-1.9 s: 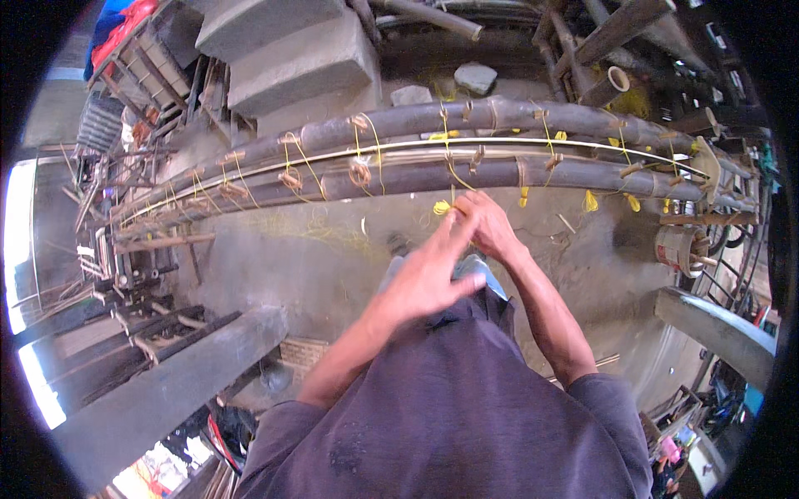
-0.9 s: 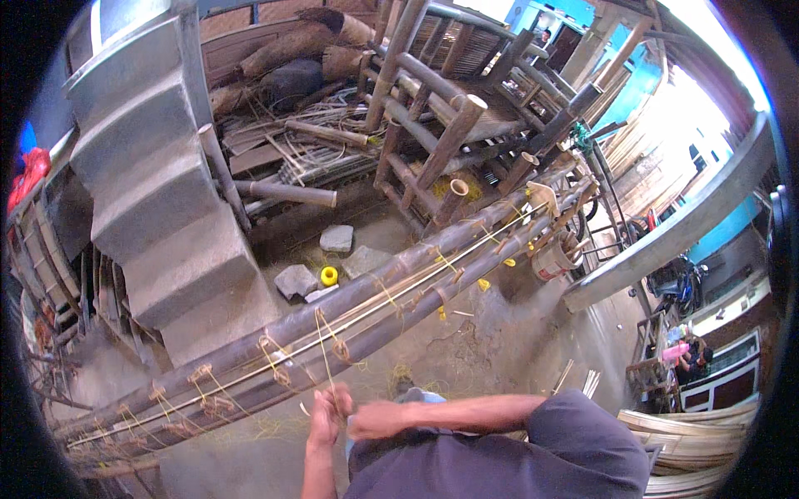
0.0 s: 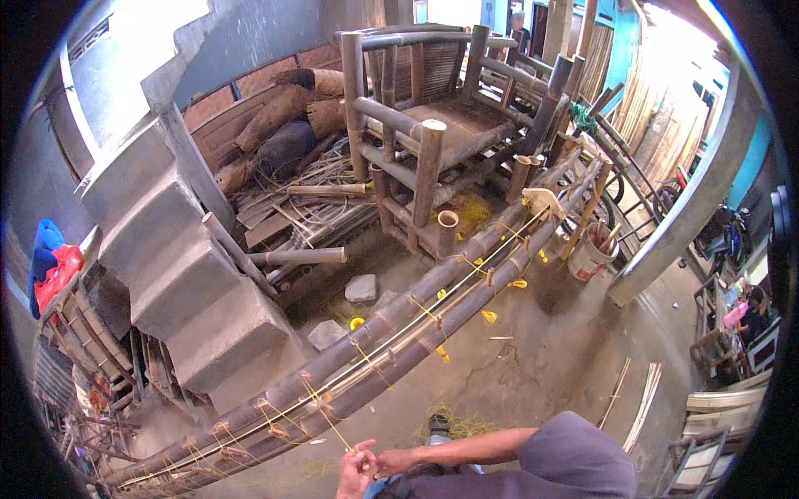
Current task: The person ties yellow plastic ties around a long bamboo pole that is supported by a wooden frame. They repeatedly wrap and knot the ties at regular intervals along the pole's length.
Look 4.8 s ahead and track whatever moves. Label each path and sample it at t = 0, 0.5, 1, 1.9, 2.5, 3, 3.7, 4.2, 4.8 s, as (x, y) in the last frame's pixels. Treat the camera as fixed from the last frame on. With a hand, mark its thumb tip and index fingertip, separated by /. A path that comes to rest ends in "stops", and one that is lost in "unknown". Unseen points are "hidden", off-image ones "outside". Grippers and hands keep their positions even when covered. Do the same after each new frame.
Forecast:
yellow twine bundle: (355, 457) (324, 457) (325, 460) (327, 444) stops
left hand: (361, 456)/(369, 443) (327, 463)/(340, 451) (330, 459)/(341, 446) (335, 455)/(345, 443) (335, 452)/(343, 439) (337, 459)/(342, 444) (340, 461)/(345, 447) (334, 456)/(336, 441) (334, 453)/(339, 443)
right hand: (377, 477)/(377, 475) (347, 469)/(350, 466) (343, 464)/(348, 463) (350, 463)/(353, 464) (360, 480)/(360, 477) (339, 455)/(345, 456) (353, 470)/(358, 468) (344, 462)/(344, 459) (341, 459)/(345, 458)

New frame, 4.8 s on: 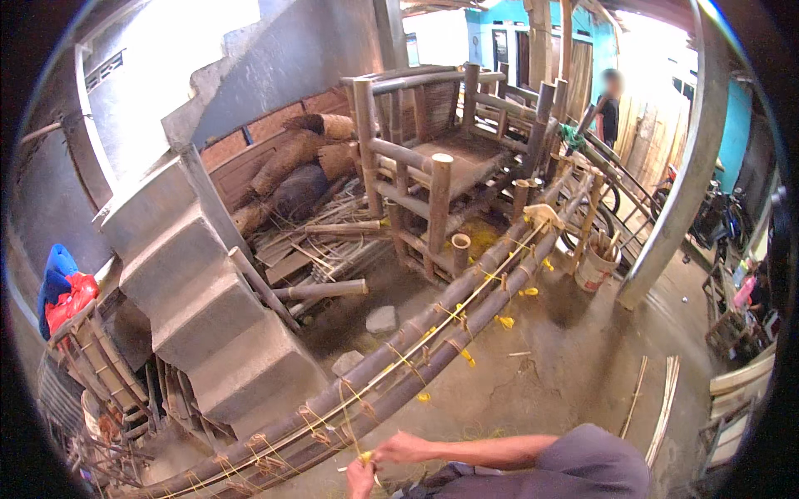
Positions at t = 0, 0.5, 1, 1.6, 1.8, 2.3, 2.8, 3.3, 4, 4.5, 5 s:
yellow twine bundle: (365, 457) (361, 453) (368, 449) (359, 412) (357, 399) (351, 390) (346, 395) (326, 360) (299, 305) (332, 361) (361, 402)
yellow twine bundle: hidden hidden hidden hidden hidden hidden hidden hidden hidden (411, 429) (402, 453)
left hand: (371, 462)/(375, 452) (369, 457)/(371, 446) (381, 448)/(381, 438) (361, 457)/(357, 457) (347, 424)/(346, 421) (359, 407)/(356, 408) (363, 422)/(362, 412) (350, 398)/(334, 379) (390, 413)/(371, 383) (418, 437)/(426, 432) (403, 452)/(417, 445)
right hand: (380, 462)/(383, 462) (379, 454)/(375, 455) (387, 447)/(381, 442) (364, 450)/(358, 443) (366, 405)/(367, 403) (355, 397)/(359, 393) (355, 400)/(357, 393) (358, 376)/(363, 382) (335, 331)/(334, 307) (424, 448)/(419, 445) (419, 471)/(421, 470)

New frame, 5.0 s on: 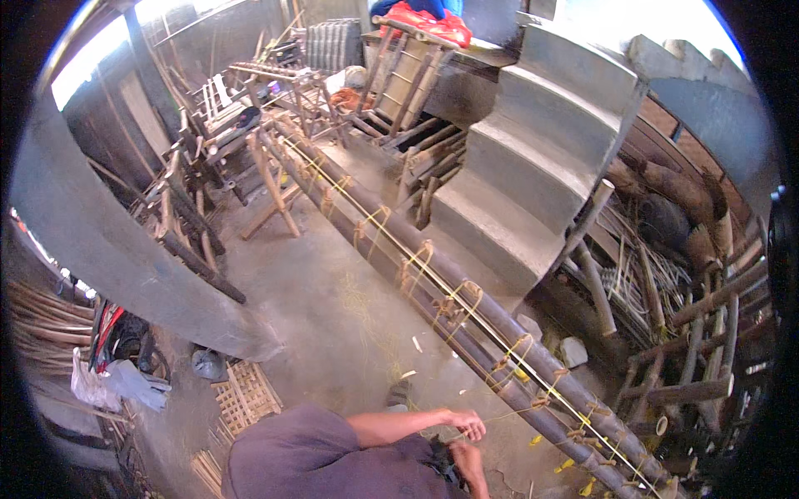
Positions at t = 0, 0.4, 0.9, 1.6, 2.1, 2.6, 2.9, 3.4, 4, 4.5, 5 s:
yellow twine bundle: (474, 428) (475, 430) (483, 434) (482, 426) (454, 413) (465, 405) (461, 408) (459, 410) (455, 420) (459, 419) (464, 413)
left hand: (477, 429)/(484, 440) (485, 425)/(480, 442) (478, 440)/(487, 448) (477, 433)/(484, 438) (451, 421)/(448, 421) (460, 408)/(470, 414) (456, 409)/(464, 413) (453, 410)/(464, 417) (464, 397)/(461, 429) (458, 422)/(466, 429) (462, 419)/(473, 422)
right hand: (456, 446)/(455, 446) (483, 437)/(476, 440) (463, 458)/(460, 463) (467, 445)/(467, 444) (466, 422)/(462, 422) (474, 419)/(469, 417) (473, 418)/(467, 417) (452, 427)/(448, 426) (481, 426)/(477, 428) (467, 431)/(463, 429) (448, 441)/(445, 441)

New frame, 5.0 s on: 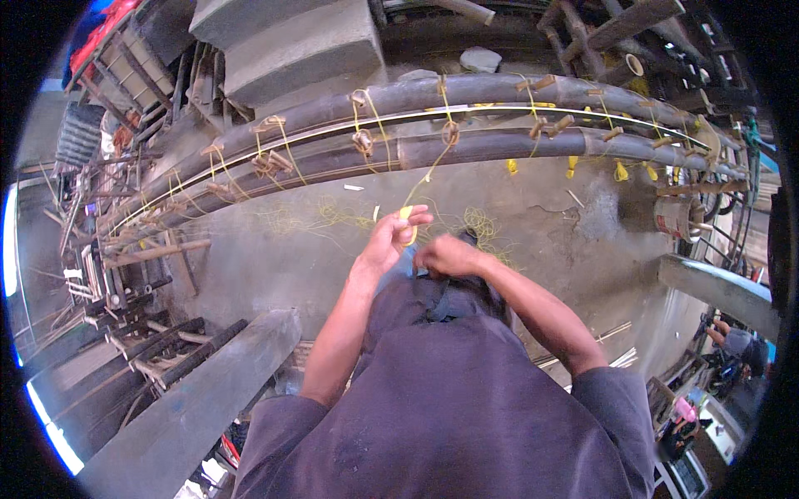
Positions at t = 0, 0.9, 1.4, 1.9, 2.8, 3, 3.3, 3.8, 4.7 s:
yellow twine bundle: (406, 216) (397, 201) (402, 200) (421, 199) (448, 150) (453, 115) (431, 154) (451, 151) hidden
left hand: (408, 223)/(424, 214) (404, 199)/(413, 193) (409, 201)/(419, 196) (420, 217)/(429, 209) (428, 166)/(427, 158) (442, 126)/(436, 120) (419, 150)/(428, 150) (428, 196)/(413, 154) (366, 186)/(367, 173)
right hand: (422, 254)/(423, 255) (423, 221)/(427, 202) (432, 216)/(436, 206) (436, 204)/(438, 204) (461, 158)/(461, 158) (459, 126)/(462, 118) (440, 161)/(448, 152) (450, 166)/(438, 170) (395, 115)/(399, 107)

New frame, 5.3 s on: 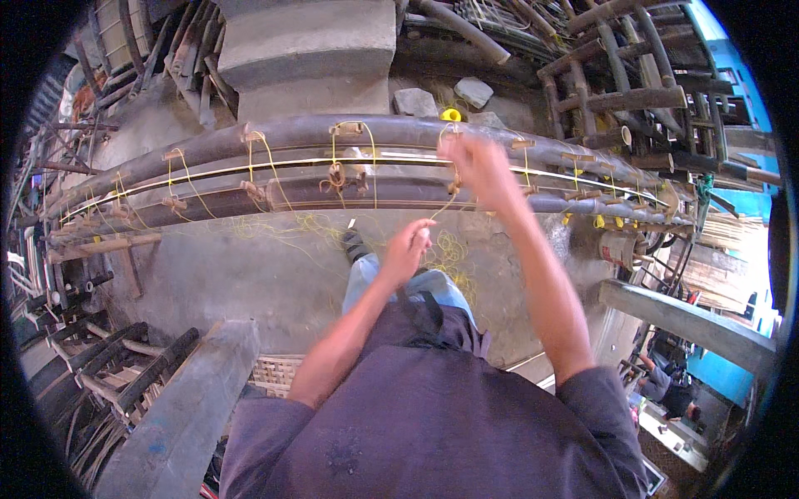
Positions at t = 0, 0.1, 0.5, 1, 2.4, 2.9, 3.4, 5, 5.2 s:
yellow twine bundle: hidden (417, 243) (420, 256) (418, 260) (401, 248) (402, 244) (416, 246) (421, 235) (406, 231)
left hand: (425, 226)/(434, 228) (419, 237)/(435, 245) (423, 275)/(435, 274) (414, 235)/(433, 270) (390, 230)/(425, 245) (406, 254)/(414, 240) (420, 259)/(431, 257) (403, 229)/(412, 222) (411, 235)/(422, 232)
right hand: (442, 166)/(443, 166) (422, 261)/(423, 258) (432, 274)/(428, 276) (415, 288)/(413, 287) (406, 282)/(400, 282) (408, 280)/(405, 275) (429, 240)/(426, 238) (427, 239)/(424, 244) (420, 246)/(419, 251)

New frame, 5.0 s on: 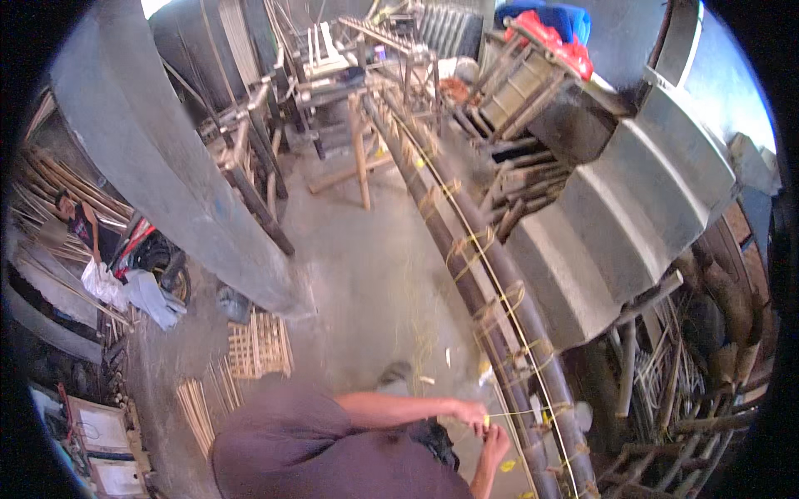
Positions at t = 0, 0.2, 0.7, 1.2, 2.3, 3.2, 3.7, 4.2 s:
yellow twine bundle: (484, 422) (481, 411) (484, 401) (488, 404) hidden (556, 413) (578, 389) (579, 390)
left hand: (485, 407)/(492, 410) (481, 415)/(485, 422) (483, 417)/(483, 420) (493, 413)/(494, 415) (476, 415)/(481, 411) (565, 400)/(565, 408) (556, 376)/(568, 371) (560, 401)/(575, 382)
right hand: (482, 428)/(476, 428) (475, 425)/(469, 427) (481, 421)/(476, 424) (472, 426)/(475, 424) (496, 418)/(504, 406) (552, 418)/(557, 421) (576, 401)/(563, 400) (574, 399)/(564, 398)

